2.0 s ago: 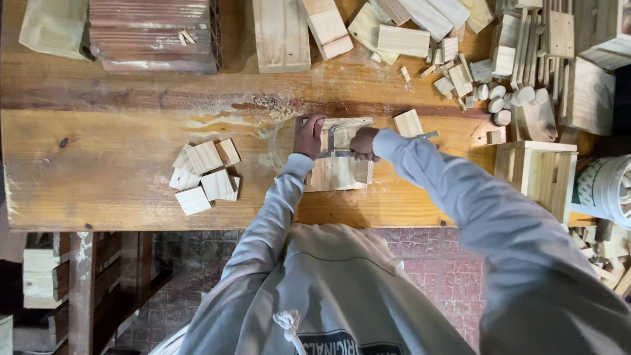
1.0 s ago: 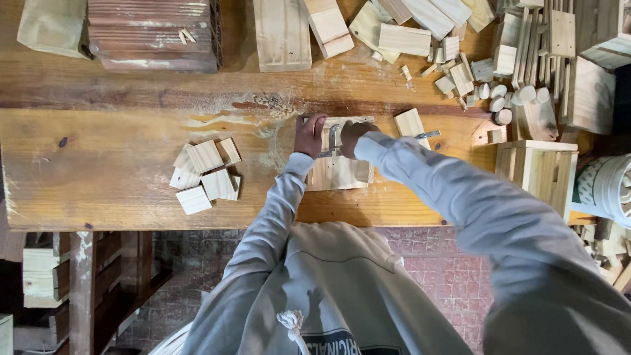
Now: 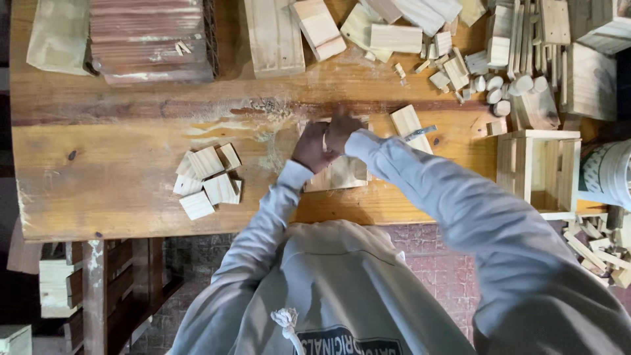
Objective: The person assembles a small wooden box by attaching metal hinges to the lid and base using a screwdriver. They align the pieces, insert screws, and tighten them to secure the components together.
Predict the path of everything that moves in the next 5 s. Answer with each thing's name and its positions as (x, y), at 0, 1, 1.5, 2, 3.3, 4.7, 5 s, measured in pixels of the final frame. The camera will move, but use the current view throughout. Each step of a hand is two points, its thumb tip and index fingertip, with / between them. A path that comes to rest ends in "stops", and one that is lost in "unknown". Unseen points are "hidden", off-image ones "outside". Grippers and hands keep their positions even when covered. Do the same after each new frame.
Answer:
left hand: (334, 149)/(332, 133) (343, 148)/(336, 147) (348, 152)/(345, 146) (341, 143)/(329, 149) (346, 154)/(350, 149) (328, 146)/(326, 146) (334, 138)/(331, 137)
right hand: (336, 114)/(337, 128) (340, 143)/(351, 142) (348, 141)/(358, 145) (345, 147)/(341, 136) (345, 157)/(359, 156) (375, 145)/(385, 149) (374, 146)/(387, 145)

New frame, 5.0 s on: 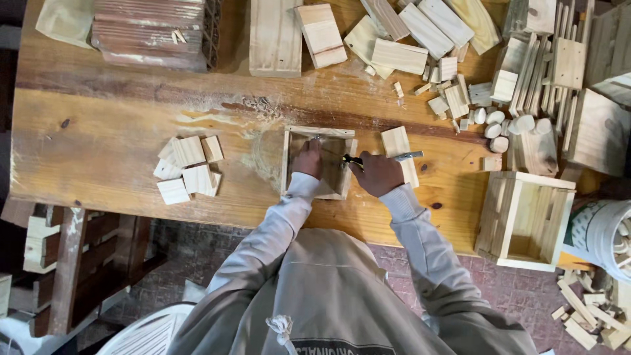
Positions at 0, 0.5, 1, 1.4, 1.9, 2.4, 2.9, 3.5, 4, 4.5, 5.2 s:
black and yellow screwdriver: (353, 160) (354, 158) (350, 153) (347, 152) (343, 145) (333, 142) (332, 141) hidden hidden hidden hidden
left hand: (319, 149)/(317, 148) (313, 153)/(310, 142) (314, 152)/(307, 142) (317, 151)/(311, 144) (315, 156)/(312, 141) (314, 153)/(310, 139) (315, 150)/(306, 135) (316, 151)/(311, 142) (316, 149)/(314, 145) stops
right hand: (352, 165)/(367, 166) (354, 162)/(367, 165) (350, 158)/(363, 158) (346, 158)/(357, 157) (348, 151)/(352, 146) (346, 145)/(342, 142) (345, 140)/(339, 138) (322, 146)/(324, 144) (328, 137)/(315, 125) (325, 141)/(337, 145) (327, 143)/(336, 143)

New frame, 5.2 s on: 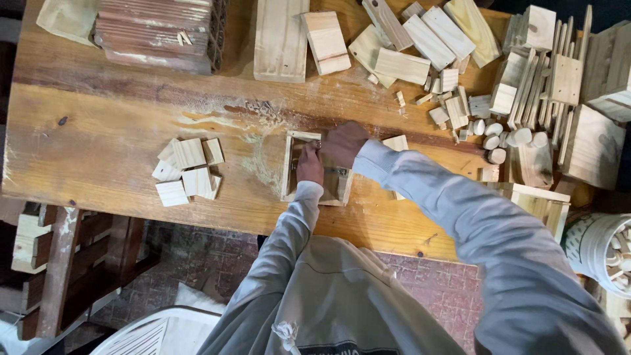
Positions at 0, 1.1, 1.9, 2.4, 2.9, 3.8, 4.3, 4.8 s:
left hand: (318, 151)/(314, 148) (292, 131)/(291, 120) (302, 125)/(300, 134) (300, 122)/(298, 134) (301, 124)/(300, 135) (301, 122)/(301, 131) (299, 126)/(302, 128) (314, 145)/(315, 139)
right hand: (326, 149)/(335, 150) (331, 154)/(330, 135) (327, 150)/(331, 145) (324, 156)/(330, 149) (325, 148)/(329, 150) (334, 157)/(331, 138) (316, 141)/(332, 148) (310, 131)/(321, 130)

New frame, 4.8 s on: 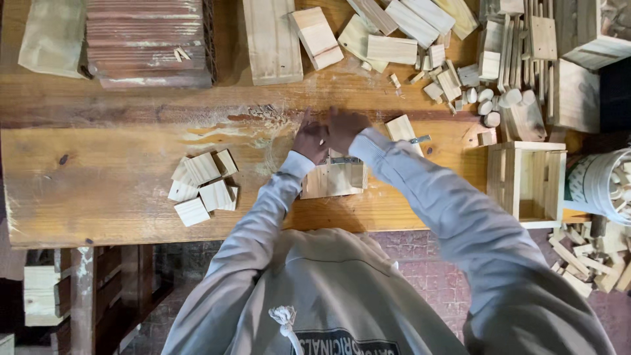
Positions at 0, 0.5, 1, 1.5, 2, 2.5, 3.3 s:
left hand: (329, 138)/(329, 132) (336, 143)/(333, 140) (332, 143)/(327, 144) (336, 141)/(332, 135) (341, 144)/(339, 136) (333, 141)/(326, 142) (335, 139)/(326, 147)
right hand: (328, 123)/(336, 121) (332, 137)/(340, 141) (340, 139)/(341, 130) (343, 138)/(348, 139) (328, 127)/(349, 137) (344, 137)/(341, 129) (340, 140)/(344, 138)

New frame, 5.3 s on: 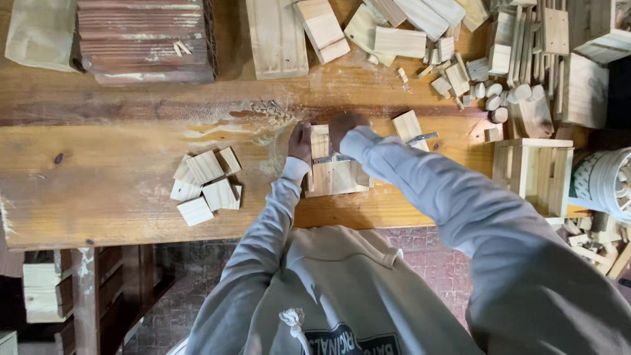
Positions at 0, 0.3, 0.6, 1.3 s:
left hand: (306, 123)/(313, 127) (306, 121)/(311, 124) (304, 122)/(309, 124) (295, 151)/(293, 135)
right hand: (353, 145)/(356, 150) (337, 138)/(341, 139) (328, 137)/(331, 141) (394, 159)/(399, 166)

